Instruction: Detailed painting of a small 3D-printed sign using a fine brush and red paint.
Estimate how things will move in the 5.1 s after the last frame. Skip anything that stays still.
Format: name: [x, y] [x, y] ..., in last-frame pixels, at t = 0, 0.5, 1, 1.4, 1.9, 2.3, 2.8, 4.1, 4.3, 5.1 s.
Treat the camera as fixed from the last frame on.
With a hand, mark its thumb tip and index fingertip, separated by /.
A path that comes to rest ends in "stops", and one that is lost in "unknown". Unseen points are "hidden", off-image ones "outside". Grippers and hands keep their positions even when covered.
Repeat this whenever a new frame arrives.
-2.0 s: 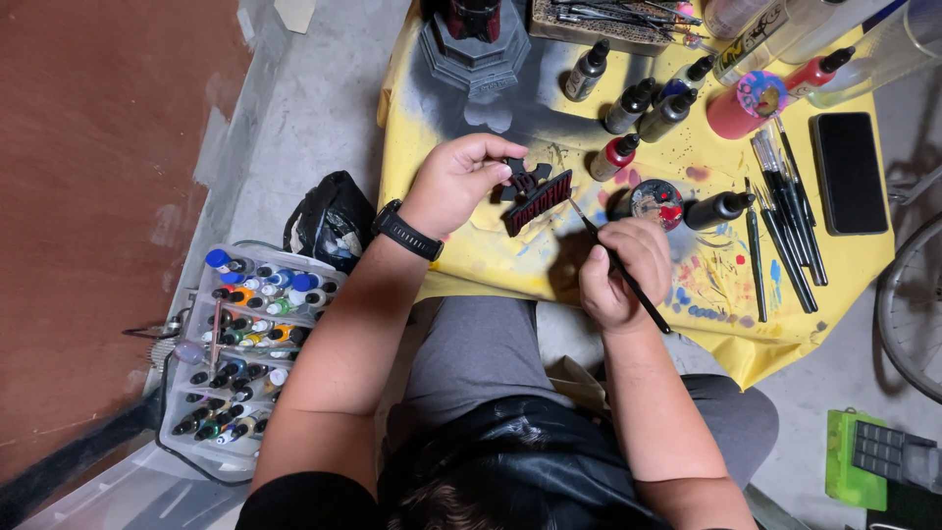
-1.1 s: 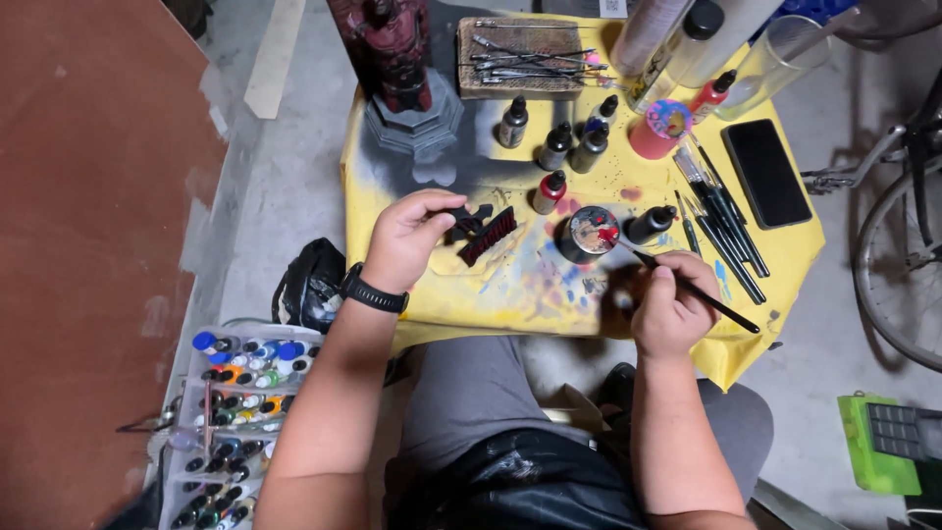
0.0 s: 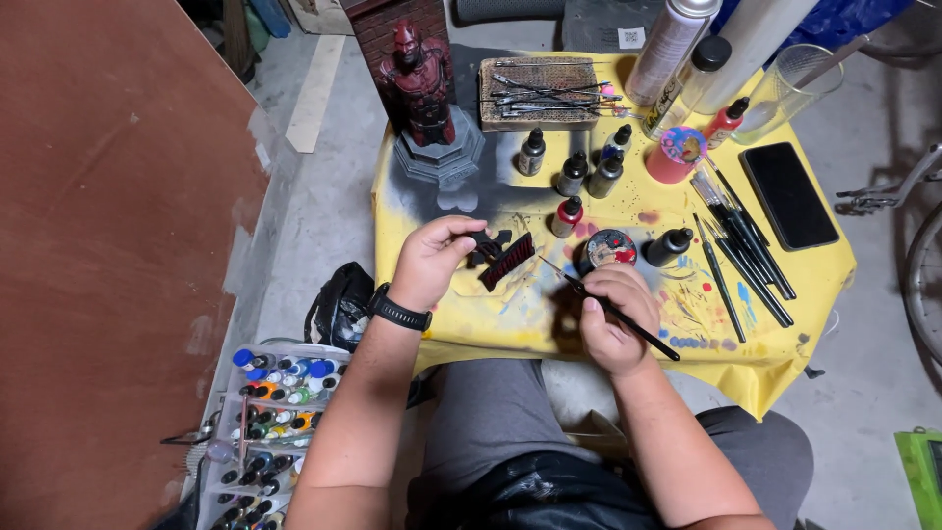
fine black paintbrush: [611, 308] [590, 300] [586, 304] [560, 325] [554, 327] stops
right hand: [588, 294]/[589, 287] [568, 284]/[569, 279] [565, 291]/[566, 285] [532, 310]/[534, 308] [526, 313]/[529, 307] stops

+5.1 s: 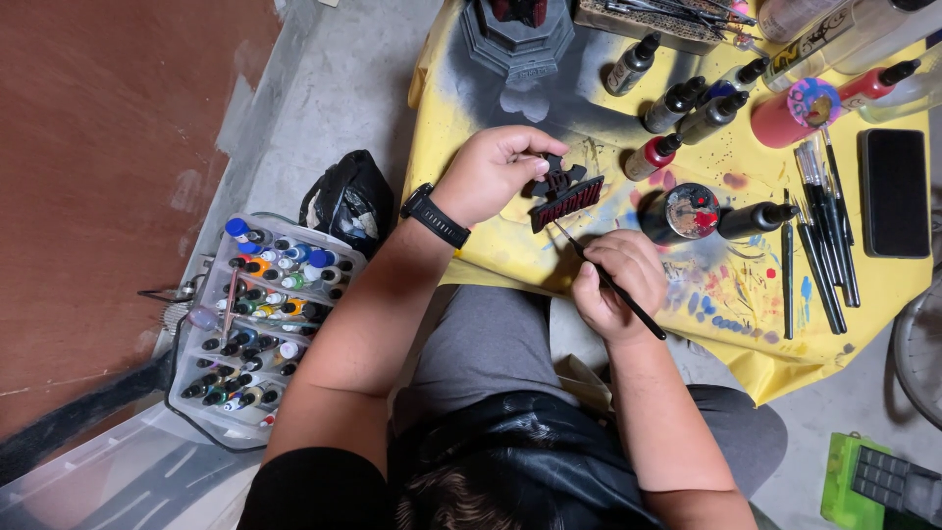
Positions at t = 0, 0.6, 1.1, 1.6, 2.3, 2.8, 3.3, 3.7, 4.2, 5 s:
fine black paintbrush: [609, 280] [717, 304] [766, 291] [629, 275] [615, 272] stops
right hand: [584, 259]/[586, 254] [698, 279]/[698, 270] [750, 264]/[748, 264] [605, 252]/[604, 248] [588, 249]/[589, 245] [588, 250]/[588, 245] [586, 252]/[584, 247] [587, 254]/[584, 249] [584, 258]/[583, 253] [591, 250]/[589, 247]

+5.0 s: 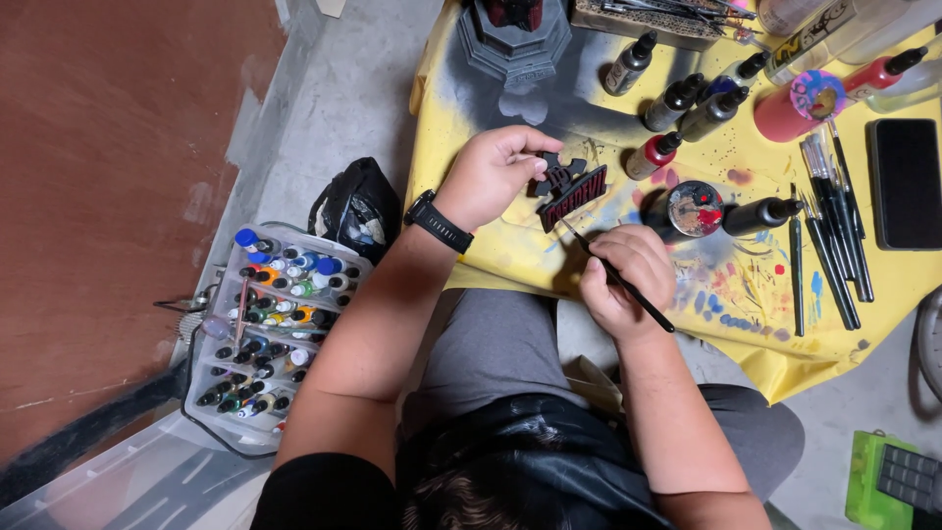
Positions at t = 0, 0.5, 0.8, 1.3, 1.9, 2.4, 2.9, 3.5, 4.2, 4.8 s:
fine black paintbrush: [617, 275] [616, 279] [613, 279] [691, 304] [783, 284] [692, 296] [617, 273] stops
right hand: [592, 252]/[590, 249] [586, 259]/[586, 254] [586, 258]/[584, 255] [664, 279]/[660, 263] [758, 257]/[754, 254] [660, 273]/[658, 264] [588, 250]/[589, 247] stops

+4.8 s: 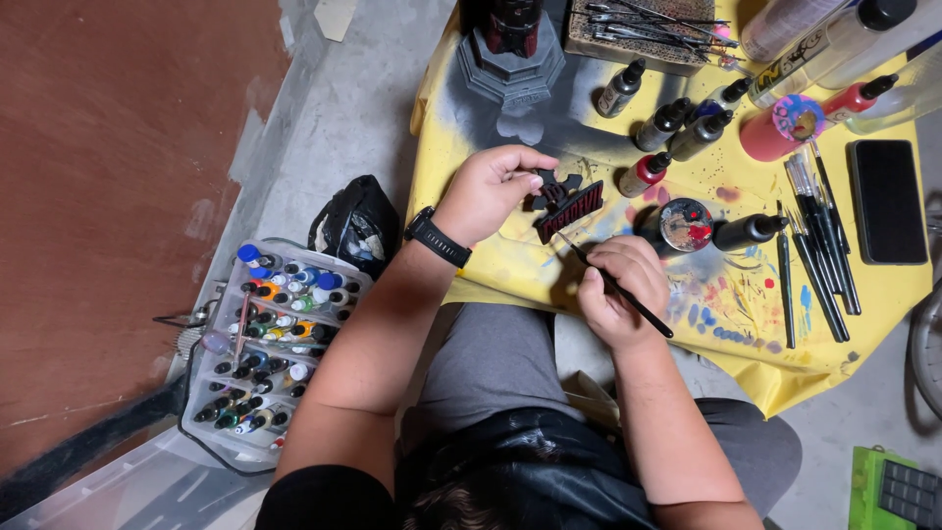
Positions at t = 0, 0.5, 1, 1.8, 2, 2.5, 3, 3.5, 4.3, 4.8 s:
fine black paintbrush: [615, 284] [614, 288] [662, 291] [770, 312] [776, 308] [680, 291] [655, 277] stops
right hand: [590, 263]/[590, 261] [591, 269]/[588, 266] [644, 277]/[648, 267] [764, 294]/[756, 293] [763, 284]/[757, 286] [668, 279]/[668, 273] [644, 263]/[644, 261] stops

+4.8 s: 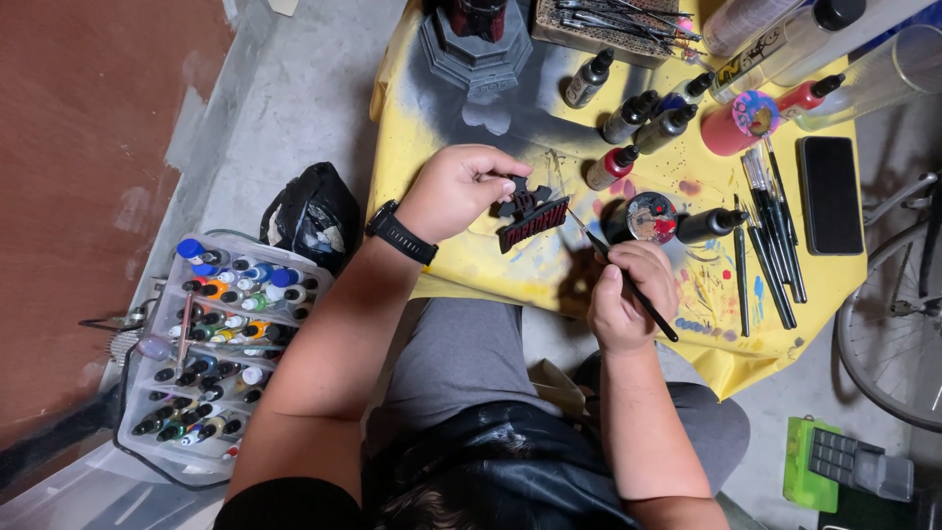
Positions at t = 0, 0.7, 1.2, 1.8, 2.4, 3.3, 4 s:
small black sign with red lettering: [530, 218] [530, 219] [529, 219] [520, 187] [426, 85] [269, 80] [191, 126]
fine black paintbrush: [623, 275] [624, 278] [624, 279] [653, 288] [662, 315] [656, 327] [648, 326]
left hand: [506, 183]/[525, 168] [504, 183]/[524, 168] [504, 183]/[524, 168] [486, 163]/[504, 140] [385, 47]/[409, 30] [221, 47]/[246, 26] [131, 99]/[160, 78]
right hand: [612, 261]/[610, 257] [611, 263]/[611, 259] [610, 264]/[610, 260] [638, 274]/[631, 270] [652, 306]/[641, 305] [645, 320]/[641, 315] [636, 322]/[634, 314]

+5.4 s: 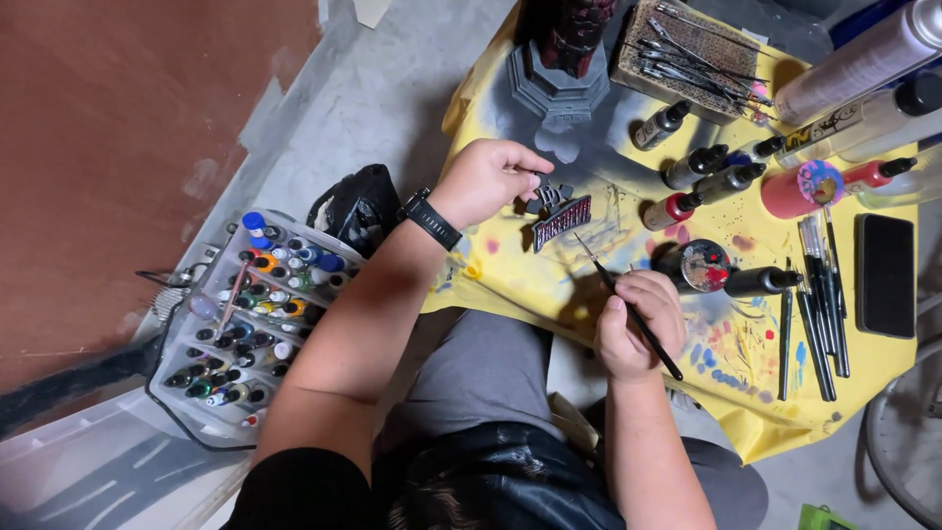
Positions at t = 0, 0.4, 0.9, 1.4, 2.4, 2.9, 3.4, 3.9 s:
fine black paintbrush: [629, 308] [620, 297] [611, 302] stops
right hand: [614, 292]/[618, 289] [604, 281]/[608, 276] [596, 285]/[597, 283] [588, 284]/[589, 280] [586, 283]/[586, 279] [588, 284]/[590, 280] [590, 283]/[590, 279] [595, 280]/[596, 277]

